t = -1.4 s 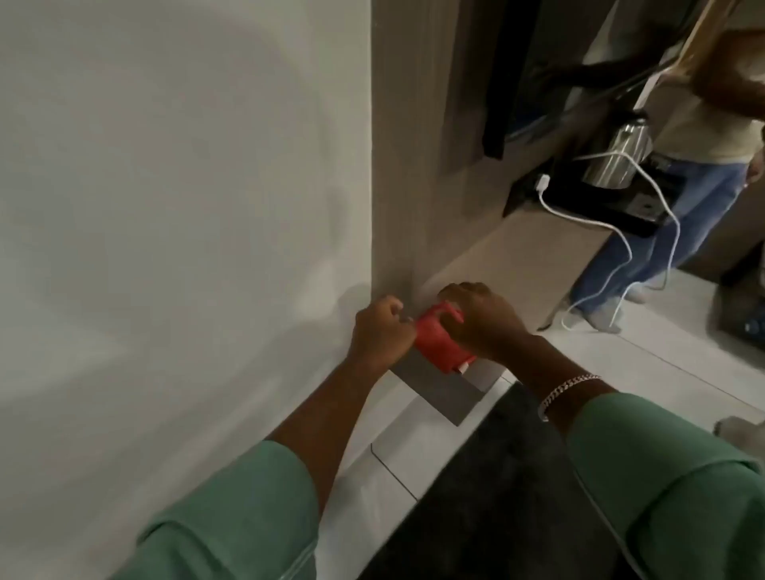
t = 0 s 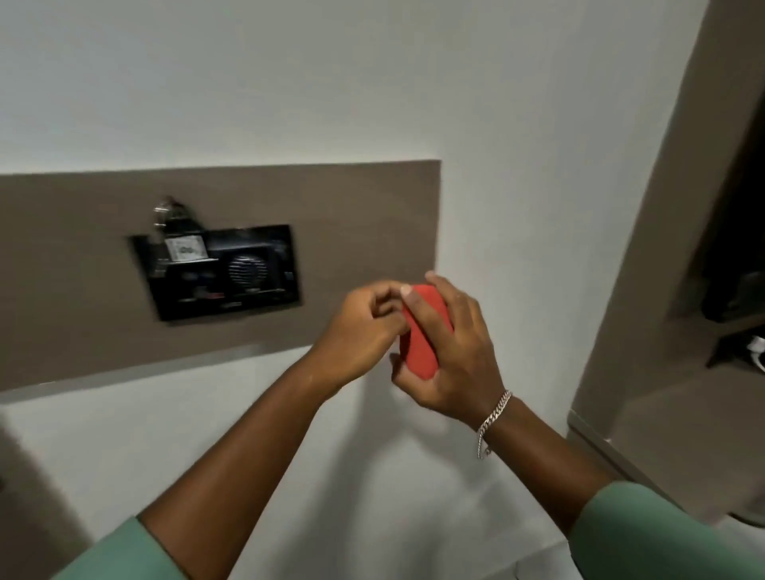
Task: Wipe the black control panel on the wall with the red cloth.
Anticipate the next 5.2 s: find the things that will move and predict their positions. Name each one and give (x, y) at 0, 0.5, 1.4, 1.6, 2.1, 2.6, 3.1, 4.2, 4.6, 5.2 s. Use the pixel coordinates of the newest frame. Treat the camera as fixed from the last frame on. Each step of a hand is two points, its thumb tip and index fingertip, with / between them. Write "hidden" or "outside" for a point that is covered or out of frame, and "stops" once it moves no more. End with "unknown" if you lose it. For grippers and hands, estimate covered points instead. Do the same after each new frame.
red cloth: (424, 329) (245, 260) (252, 254) (268, 251) (253, 245) (269, 263) (272, 263) (274, 280) (260, 258) (262, 263)
left hand: (405, 319)/(429, 301) (90, 253)/(77, 178) (125, 253)/(73, 176) stops
right hand: (394, 357)/(407, 285) (211, 284)/(232, 206) (213, 267)/(221, 213) (237, 252)/(251, 203) (217, 252)/(228, 203) (240, 278)/(245, 226) (237, 259)/(260, 210) (247, 299)/(249, 253) (235, 282)/(234, 232) (236, 273)/(244, 232)

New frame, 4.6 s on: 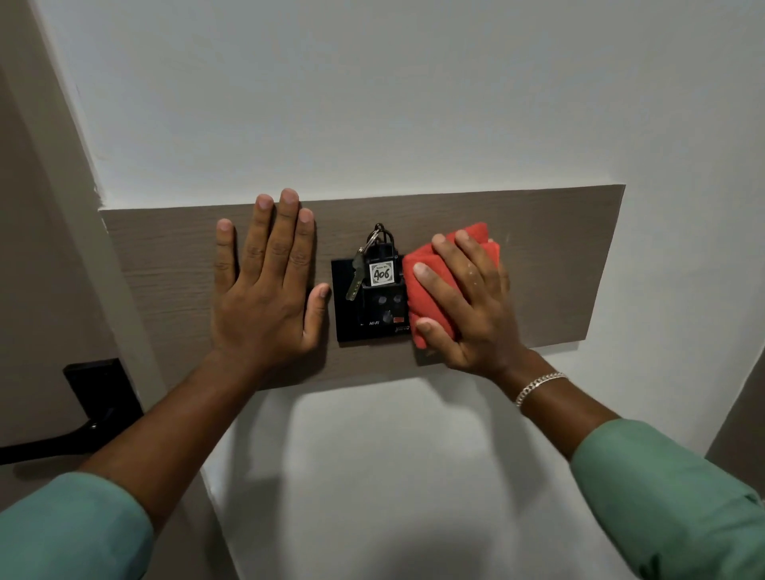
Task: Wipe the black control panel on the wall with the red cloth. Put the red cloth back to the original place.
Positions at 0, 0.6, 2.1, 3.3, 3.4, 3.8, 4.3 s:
red cloth: (446, 285) (445, 290) (404, 311) (411, 310) (412, 309) (510, 339) (708, 457)
left hand: (321, 276)/(297, 205) (323, 275)/(295, 205) (324, 280)/(299, 206) (396, 342)/(377, 336) (409, 338)/(381, 338) (505, 348)/(491, 338) (706, 449)/(690, 440)
right hand: (420, 307)/(420, 258) (418, 298)/(427, 258) (378, 317)/(403, 264) (394, 342)/(397, 271) (403, 343)/(397, 273) (496, 363)/(520, 271) (728, 468)/(718, 436)

